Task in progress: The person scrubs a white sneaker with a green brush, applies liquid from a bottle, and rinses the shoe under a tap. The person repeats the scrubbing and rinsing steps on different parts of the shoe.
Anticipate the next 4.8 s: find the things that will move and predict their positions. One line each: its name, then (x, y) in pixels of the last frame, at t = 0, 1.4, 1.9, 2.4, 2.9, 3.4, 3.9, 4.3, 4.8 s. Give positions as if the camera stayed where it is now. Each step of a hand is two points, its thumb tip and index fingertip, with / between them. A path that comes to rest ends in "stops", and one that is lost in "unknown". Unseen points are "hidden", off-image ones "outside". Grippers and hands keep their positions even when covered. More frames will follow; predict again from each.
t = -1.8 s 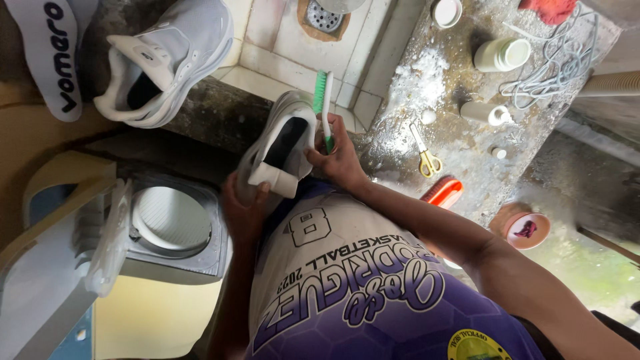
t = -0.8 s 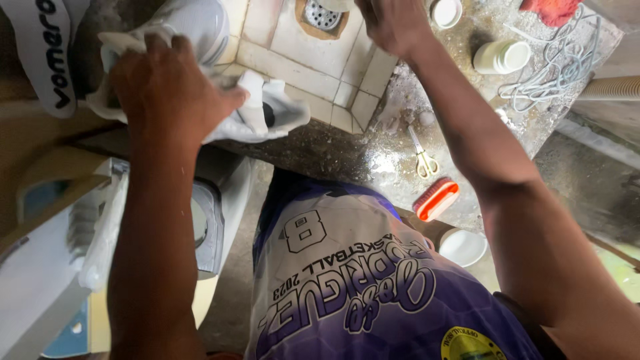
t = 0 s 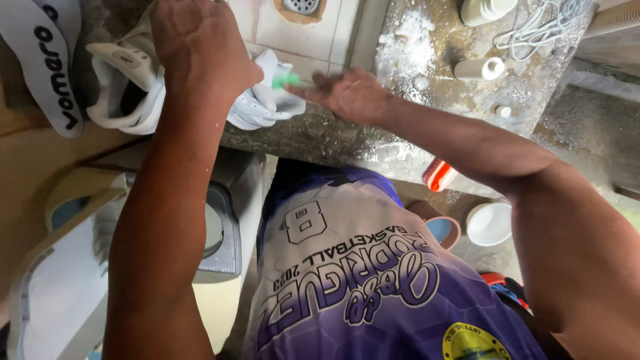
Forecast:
white sneaker: (245, 92) (256, 97) (248, 110) (244, 102) (235, 93) (244, 89) (264, 91) (286, 80) (287, 85)
green and white brush: (298, 83) (305, 82) (297, 98) (289, 113) (282, 128) (289, 130) (303, 125) (303, 106) (310, 112)
left hand: (251, 58)/(223, 21) (259, 74)/(237, 32) (258, 110)/(221, 56) (247, 104)/(212, 60) (247, 114)/(212, 71) (253, 123)/(222, 74) (275, 119)/(253, 71) (295, 98)/(272, 47) (296, 86)/(263, 43)
right hand: (334, 97)/(280, 95) (343, 93)/(292, 89) unknown

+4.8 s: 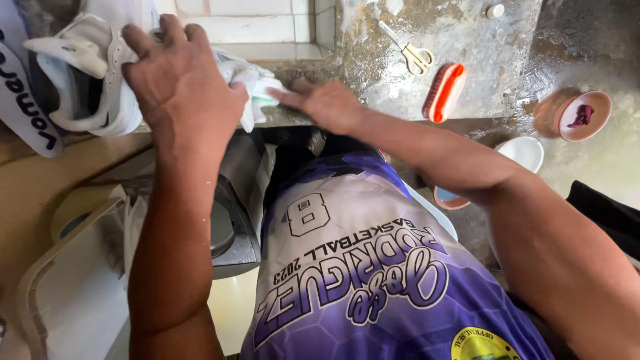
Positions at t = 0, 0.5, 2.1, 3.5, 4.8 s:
white sneaker: (230, 80) (252, 83) (185, 115) (176, 113) (211, 153)
green and white brush: (274, 98) hidden hidden (229, 35) hidden
left hand: (242, 79)/(188, 37) (248, 83)/(208, 36) (164, 114)/(125, 106) (178, 139)/(125, 110) (247, 133)/(213, 113)
right hand: (317, 102)/(268, 89) (305, 108)/(298, 105) (304, 13)/(293, 18) (286, 40)/(263, 38) unknown

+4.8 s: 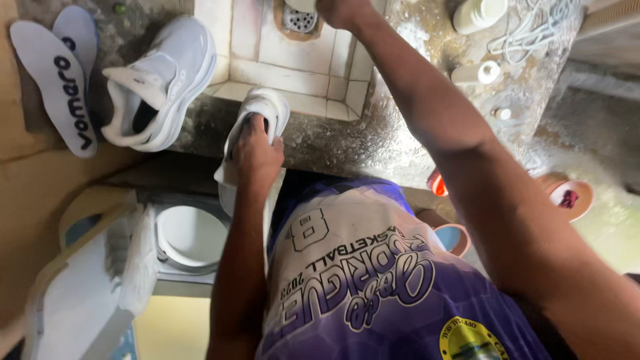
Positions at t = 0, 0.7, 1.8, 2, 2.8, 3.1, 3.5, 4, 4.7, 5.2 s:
white sneaker: (250, 145) (265, 142) (277, 147) (277, 144) (261, 138) (270, 141) (267, 140) (270, 144) (269, 144) (269, 134)
green and white brush: hidden (388, 87) (346, 104) (335, 113) (353, 71) (318, 86) (314, 99) (324, 105) (353, 71) (398, 48)
left hand: (286, 135)/(262, 111) (264, 103)/(262, 126) (315, 100)/(301, 118) (319, 97)/(303, 115) (291, 88)/(271, 113) (296, 87)/(281, 108) (304, 94)/(287, 112) (313, 95)/(294, 111) (301, 89)/(281, 111) (302, 89)/(282, 106)

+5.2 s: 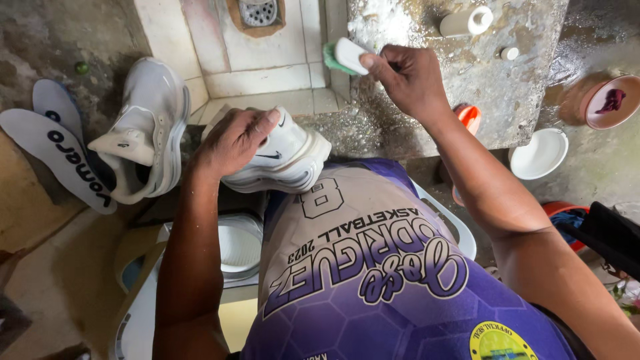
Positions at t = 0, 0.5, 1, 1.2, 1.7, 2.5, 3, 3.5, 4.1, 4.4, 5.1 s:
white sneaker: (270, 155) (272, 153) (273, 152) (274, 153) (266, 161) (260, 159) (261, 165) stops
green and white brush: (358, 60) (364, 117) (374, 127) (377, 133) stops
small white bottle: hidden hidden hidden hidden hidden hidden outside outside outside outside (252, 11)
left hand: (278, 119)/(268, 136) (293, 126)/(273, 131) (272, 113)/(267, 131) (265, 117)/(263, 133) (247, 131)/(251, 150) (306, 156)/(289, 151) outside outside outside unknown
right hand: (360, 67)/(370, 78) (371, 119)/(384, 129) (383, 130)/(391, 118) (381, 128)/(387, 98) (370, 122)/(373, 92) (336, 123)/(330, 95) (341, 105)/(334, 82) (348, 107)/(345, 86) (340, 98)/(336, 76) (312, 84)/(306, 52) (263, 34)/outside

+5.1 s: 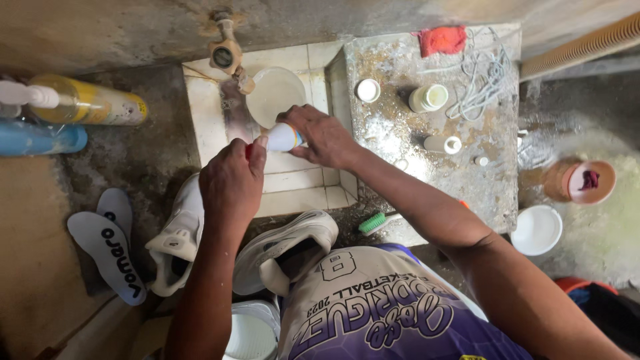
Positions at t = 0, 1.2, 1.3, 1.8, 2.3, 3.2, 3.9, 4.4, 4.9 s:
small white bottle: (284, 137) (400, 65) (399, 65) (398, 68) (399, 68) (397, 70) (397, 69) (398, 69) (403, 71)
red bottle cap: (250, 151) (299, 155) (299, 155) (297, 153) stops
left hand: (262, 143)/(249, 156) (307, 166)/(295, 148) (307, 166)/(294, 147) (307, 164)/(294, 145) (306, 164)/(294, 145) (307, 162)/(295, 143) (306, 161)/(293, 143) stops
right hand: (292, 152)/(282, 120) (413, 57)/(409, 44) (412, 57)/(409, 43) (410, 58)/(409, 47) (412, 53)/(408, 47) (412, 53)/(407, 48) (411, 52)/(408, 48) (408, 51)/(412, 50) (409, 87)/(403, 58)

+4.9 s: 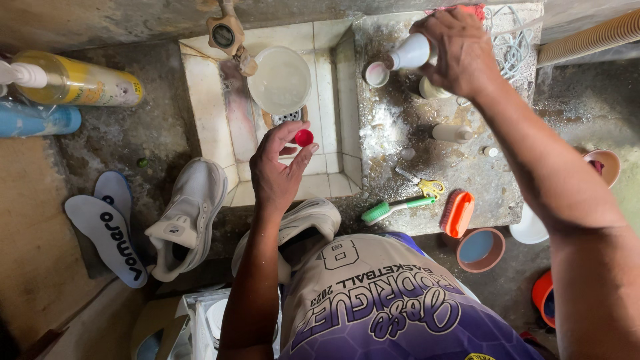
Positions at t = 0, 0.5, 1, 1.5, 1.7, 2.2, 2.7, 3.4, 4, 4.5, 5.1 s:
small white bottle: (418, 51) (336, 137) (297, 140) (257, 138) (231, 145) (206, 150) (186, 105) (128, 54) (128, 54) (128, 54) hidden
red bottle cap: (303, 138) (315, 150) (271, 149) (201, 153) (185, 140) (158, 119) (141, 106) (81, 38) (81, 38) hidden hidden
left hand: (315, 145)/(299, 123) (321, 159)/(305, 125) (277, 143)/(264, 131) (231, 140)/(217, 115) (186, 117)/(202, 110) (129, 117)/(178, 107) (125, 178)/(127, 157) (215, 156)/(220, 152) (302, 68)/(291, 60) (254, 137)/(237, 130) (314, 232)/(315, 215)
right hand: (423, 69)/(418, 37) (345, 148)/(335, 114) (312, 154)/(302, 112) (264, 160)/(257, 125) (249, 165)/(231, 129) (221, 168)/(198, 150) (195, 125)/(186, 90) (211, 105)/(208, 98) (355, 173)/(354, 165) (367, 180)/(365, 168) (340, 207)/(328, 202)

